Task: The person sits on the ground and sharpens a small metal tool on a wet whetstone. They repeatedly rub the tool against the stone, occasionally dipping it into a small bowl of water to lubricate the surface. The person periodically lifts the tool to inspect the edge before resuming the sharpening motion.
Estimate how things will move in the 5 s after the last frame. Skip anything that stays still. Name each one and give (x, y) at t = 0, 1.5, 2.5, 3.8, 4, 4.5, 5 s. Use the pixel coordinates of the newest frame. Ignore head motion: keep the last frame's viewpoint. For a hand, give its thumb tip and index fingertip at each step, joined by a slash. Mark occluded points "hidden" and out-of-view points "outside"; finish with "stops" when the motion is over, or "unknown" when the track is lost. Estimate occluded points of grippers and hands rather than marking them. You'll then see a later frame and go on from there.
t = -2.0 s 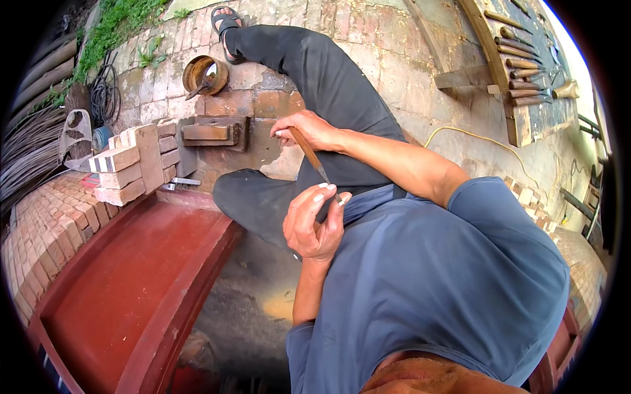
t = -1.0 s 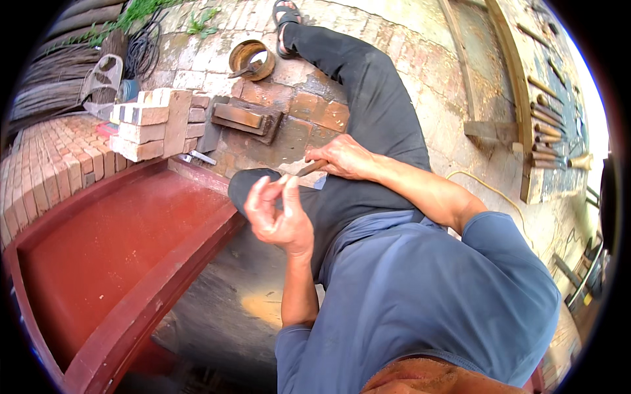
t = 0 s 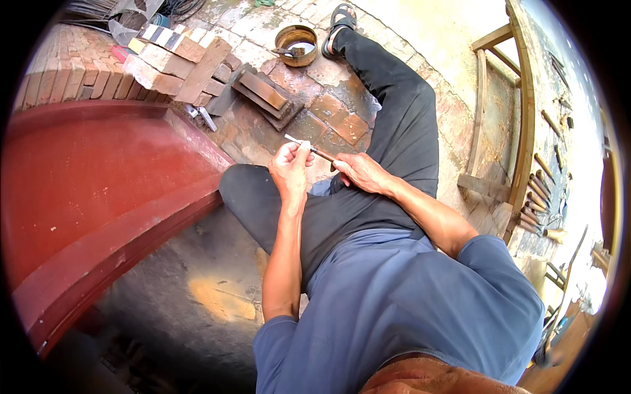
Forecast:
small wooden-handled chisel: (315, 151) (334, 145) (434, 132) (302, 112) (301, 112) (295, 106) (288, 103)
left hand: (305, 143)/(306, 144) (334, 143)/(330, 136) (277, 148)/(278, 145) (297, 134)/(281, 111) stops
right hand: (336, 163)/(339, 171) (338, 164)/(341, 151) (427, 127)/(427, 129) (306, 117)/(308, 122) (306, 116)/(308, 121) (308, 114)/(298, 104) (306, 114)/(293, 103)

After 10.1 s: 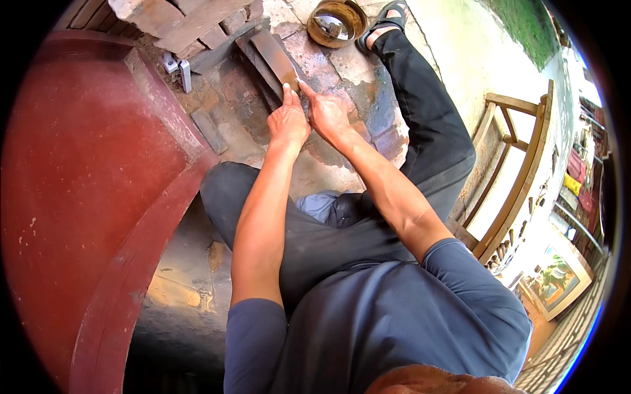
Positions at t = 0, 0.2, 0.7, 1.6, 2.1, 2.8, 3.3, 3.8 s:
small wooden-handled chisel: (300, 83) (302, 81) (305, 94) (306, 91) (303, 89) stops

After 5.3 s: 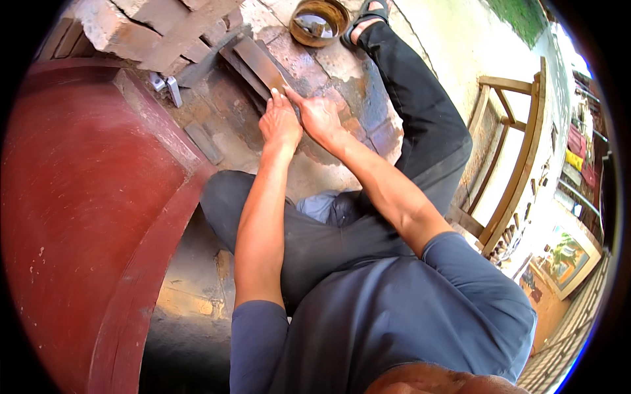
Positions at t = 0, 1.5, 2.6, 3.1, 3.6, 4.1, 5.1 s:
small wooden-handled chisel: (286, 89) (289, 89) (292, 100) (288, 94) (286, 90) (292, 99) (288, 98)
left hand: (298, 128)/(282, 99) (291, 118)/(282, 98) (292, 115)/(283, 99) (291, 118)/(282, 98) (291, 113)/(282, 98) (291, 107)/(279, 93) (273, 31)/(272, 23)
right hand: (302, 111)/(290, 88) (305, 111)/(293, 87) (307, 119)/(297, 103) (304, 112)/(292, 96) (303, 112)/(291, 93) (306, 117)/(297, 99) (303, 123)/(292, 102)

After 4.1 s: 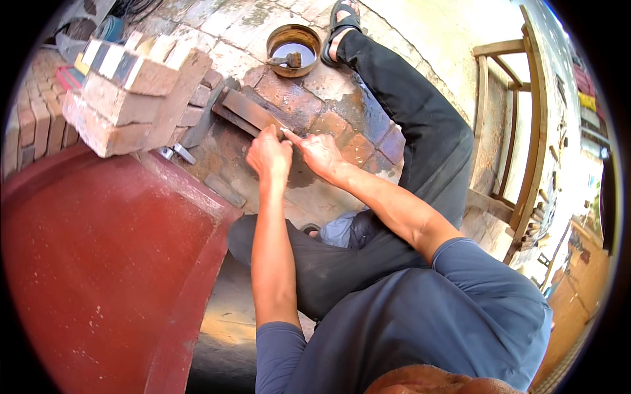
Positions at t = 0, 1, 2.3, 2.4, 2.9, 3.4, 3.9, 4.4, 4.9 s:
small water brush: (283, 61) (261, 62) (272, 59) (275, 60) (282, 63) stops
left hand: (286, 141)/(271, 129) (243, 77)/(240, 68) (252, 72)/(248, 68) (258, 70)/(254, 66) (269, 164)/(259, 147) (266, 158)/(269, 148) (268, 156)/(271, 145) (274, 156)/(269, 144) (273, 158)/(264, 133)
right hand: (303, 145)/(290, 130) (302, 152)/(286, 134) (305, 154)/(288, 133) (305, 155)/(287, 135) (307, 146)/(288, 129) (307, 142)/(283, 127) (311, 142)/(286, 127) (303, 138)/(279, 123) (305, 145)/(288, 126)

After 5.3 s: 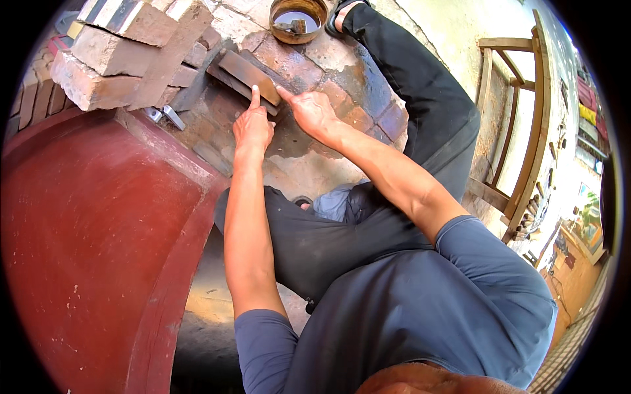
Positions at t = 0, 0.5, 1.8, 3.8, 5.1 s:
small wooden-handled chisel: (277, 87) (287, 99) (285, 98) (278, 90) (277, 96)
left hand: (272, 124)/(263, 99) (273, 127)/(263, 100) (273, 125)/(261, 99) (275, 125)/(265, 106) (279, 127)/(268, 113)

